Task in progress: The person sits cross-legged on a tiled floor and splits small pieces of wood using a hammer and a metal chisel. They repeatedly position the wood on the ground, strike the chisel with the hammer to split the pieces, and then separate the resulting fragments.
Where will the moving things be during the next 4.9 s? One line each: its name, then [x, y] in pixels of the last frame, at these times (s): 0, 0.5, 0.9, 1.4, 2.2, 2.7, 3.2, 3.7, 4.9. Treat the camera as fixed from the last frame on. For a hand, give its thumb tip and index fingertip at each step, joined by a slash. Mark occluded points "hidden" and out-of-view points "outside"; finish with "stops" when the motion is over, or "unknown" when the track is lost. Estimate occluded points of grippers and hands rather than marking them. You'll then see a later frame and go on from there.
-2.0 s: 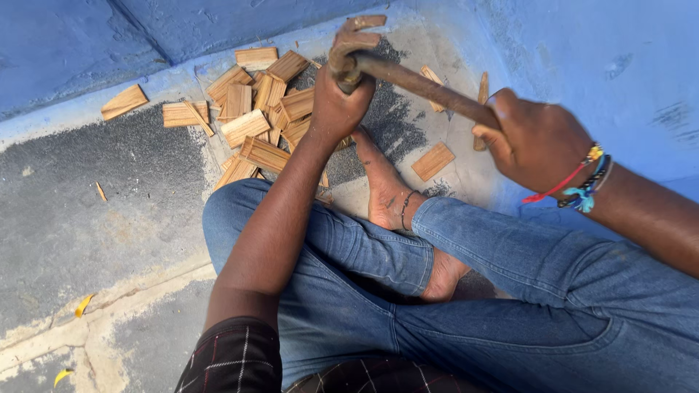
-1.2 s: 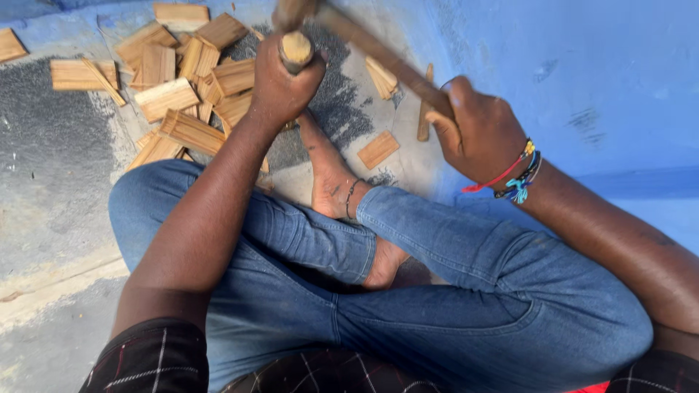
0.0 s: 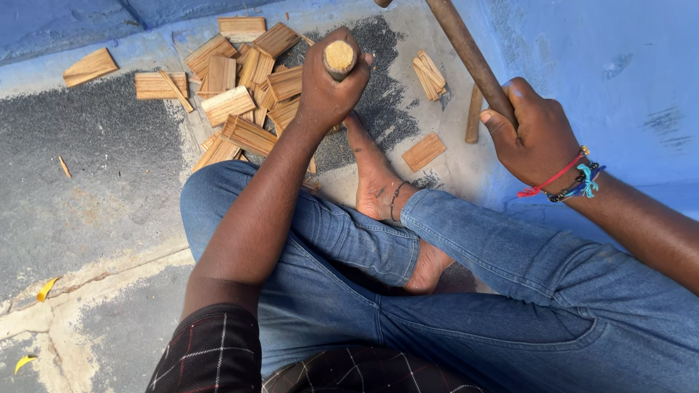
claw hammer with wooden handle: [464, 46] [544, 41] [516, 48] [420, 80] [526, 60] [481, 63] [451, 68] [449, 111] [434, 159]
wide metal chisel: [339, 69] [313, 47] [349, 67] [350, 77] [344, 64] [359, 60] [305, 79] [264, 142] [292, 315]
left hand: [368, 59]/[351, 67] [347, 29]/[334, 44] [381, 56]/[361, 63] [374, 71]/[372, 51] [378, 49]/[356, 58] [393, 54]/[372, 55] [331, 56]/[323, 67] [317, 143]/[301, 107] [333, 114]/[331, 105]
right hand: [484, 116]/[505, 113] [515, 84]/[542, 91] [507, 105]/[532, 83] [477, 136]/[500, 119] [504, 98]/[537, 91] [490, 111]/[511, 89] [482, 122]/[506, 111] [488, 144]/[498, 137] [503, 181]/[492, 159]

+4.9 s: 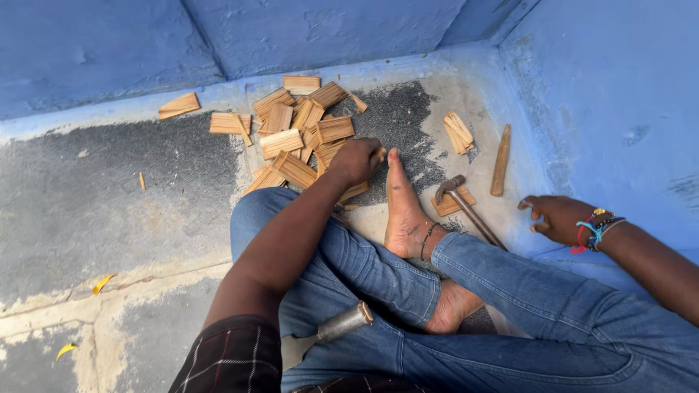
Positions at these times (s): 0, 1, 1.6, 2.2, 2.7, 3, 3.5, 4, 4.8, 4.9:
wood piece split into thin sticks: [378, 155] [354, 185] [397, 134] [387, 132] [368, 146] [365, 146] [379, 139] [375, 154] [359, 153] [364, 149]
left hand: [378, 154]/[377, 147] [335, 127]/[336, 121] [372, 188]/[372, 181] [359, 140]/[360, 131] [355, 129]/[354, 132] [370, 135]/[363, 135] [355, 129]/[346, 129] [338, 122]/[331, 125] [364, 140]/[357, 141] [357, 132]/[351, 135]
right hand: [534, 230]/[523, 209] [365, 185]/[355, 175] [403, 121]/[387, 123] [381, 137]/[381, 128] [367, 147]/[366, 135] [367, 148]/[366, 140] [381, 133]/[382, 129] [373, 145]/[376, 133] [364, 145]/[365, 138] [375, 138]/[376, 131]

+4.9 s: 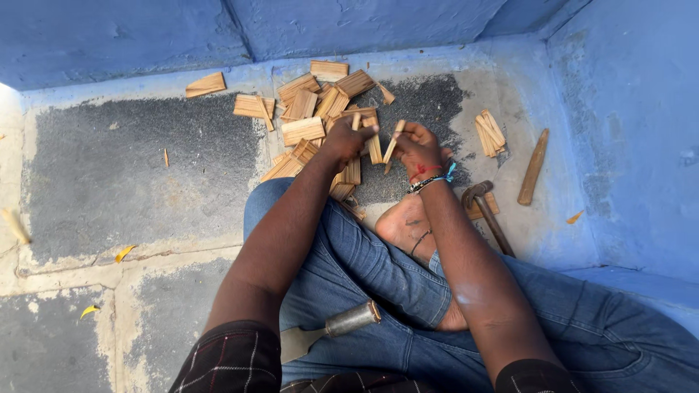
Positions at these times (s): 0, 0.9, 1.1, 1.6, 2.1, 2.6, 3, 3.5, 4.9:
claw hammer with wooden handle: [490, 218] [490, 218] [490, 218] [490, 218] [490, 218] [490, 218] [490, 218] [490, 218] [544, 224]
wood piece split into thin sticks: [384, 145] [408, 148] [388, 160] [397, 157] [398, 160] [475, 94] [491, 123] [482, 138] [482, 138]
small rectangular wood block: [362, 116] [362, 116] [362, 116] [362, 116] [362, 116] [362, 116] [362, 116] [362, 116] [383, 162]
left hand: [378, 127]/[372, 130] [377, 131]/[372, 135] [387, 141]/[380, 147] [371, 122]/[375, 140] [398, 126]/[408, 144] [328, 98]/[330, 102] [338, 110]/[333, 103] [337, 121]/[344, 97] [377, 165]/[378, 153]
right hand: [398, 134]/[399, 127] [424, 129]/[410, 132] [395, 135]/[391, 138] [407, 133]/[392, 141] [394, 136]/[389, 139] [457, 102]/[477, 91] [486, 124]/[510, 112] [474, 125]/[507, 94] [502, 195]/[506, 182]

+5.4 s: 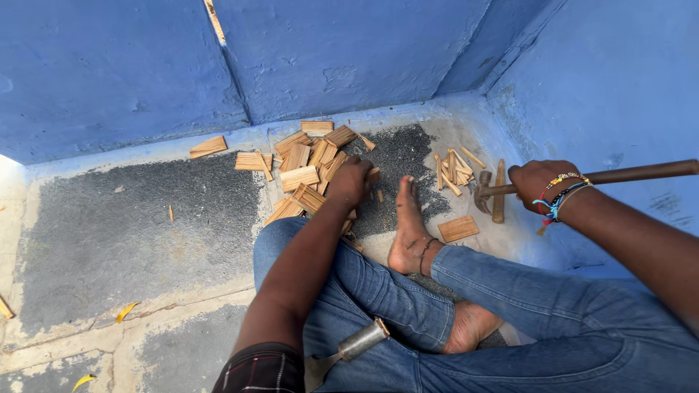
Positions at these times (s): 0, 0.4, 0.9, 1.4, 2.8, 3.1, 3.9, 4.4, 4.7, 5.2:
claw hammer with wooden handle: [573, 181] [535, 202] [583, 204] [589, 209] [602, 218] [602, 220] [589, 223] [567, 219] [560, 220] [561, 218]
small rectangular wood block: [371, 175] [374, 186] [392, 208] [388, 193] [367, 166] [364, 167] [371, 177] [381, 197] [374, 188] [375, 191]
left hand: [375, 178]/[370, 172] [368, 186]/[375, 180] [390, 205]/[392, 194] [381, 186]/[385, 180] [365, 164]/[361, 156] [357, 162]/[363, 167] [386, 195]/[375, 165] [376, 218]/[380, 189] [374, 208]/[371, 177] [375, 212]/[371, 180]
right hand: [527, 191]/[525, 184] [487, 209]/[487, 195] [523, 201]/[535, 198] [524, 208]/[536, 202] [539, 217]/[546, 213] [541, 218]/[548, 216] [544, 225]/[544, 220] [530, 223]/[532, 221] stops

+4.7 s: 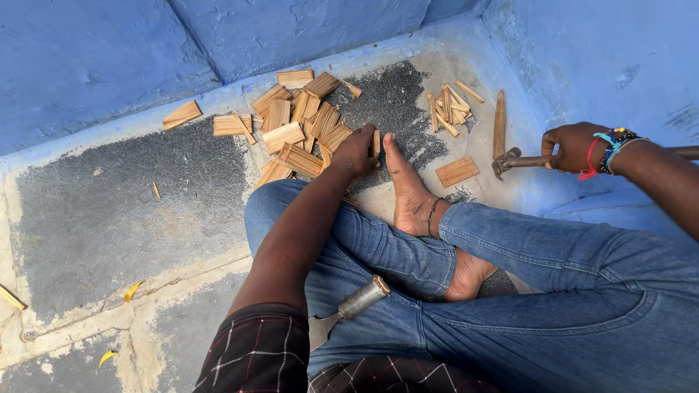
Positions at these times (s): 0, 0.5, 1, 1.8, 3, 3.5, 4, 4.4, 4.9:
claw hammer with wooden handle: [590, 158] [592, 157] [596, 156] [566, 138] [483, 73] [487, 66] [545, 46] [456, 97] [459, 72]
wide metal chisel: [342, 312] [342, 312] [342, 312] [348, 310] [362, 111] [365, 108] [367, 110] [367, 114] [376, 102]
left hand: [378, 166]/[372, 132] [379, 170]/[372, 136] [380, 167]/[370, 136] [350, 337]/[359, 283] [393, 82]/[381, 93] [397, 84]/[385, 96] [400, 84]/[389, 94] [396, 85]/[393, 81] [399, 83]/[393, 88]
right hand: [549, 169]/[552, 161] [548, 168]/[551, 163] [552, 168]/[554, 162] [545, 140]/[540, 135] [506, 122]/[516, 137] [510, 117]/[518, 130] [532, 86]/[536, 96] [512, 120]/[534, 110] [512, 111]/[536, 101]

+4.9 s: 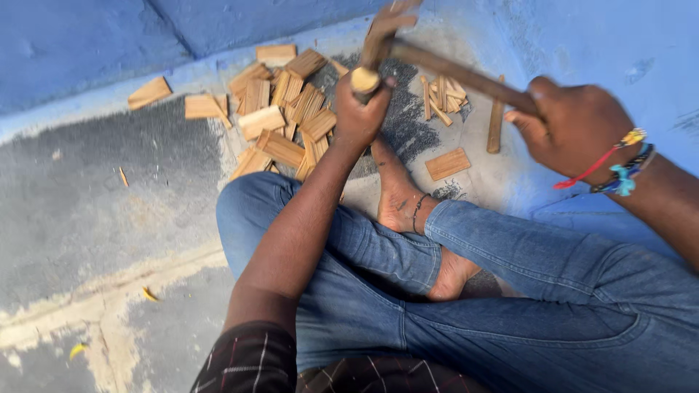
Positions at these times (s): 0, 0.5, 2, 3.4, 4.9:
claw hammer with wooden handle: [459, 73] [462, 76] [564, 44] [551, 26] [499, 26]
wide metal chisel: [364, 92] [375, 94] [398, 93] [392, 88] [388, 88]
left hand: [392, 82]/[384, 87] [394, 84]/[388, 83] [406, 71]/[387, 77] [396, 61]/[381, 69] [386, 60]/[375, 70]
right hand: [515, 122]/[541, 112] [511, 119]/[538, 114] [549, 69]/[561, 86] [558, 83]/[577, 82] [545, 94]/[568, 92]

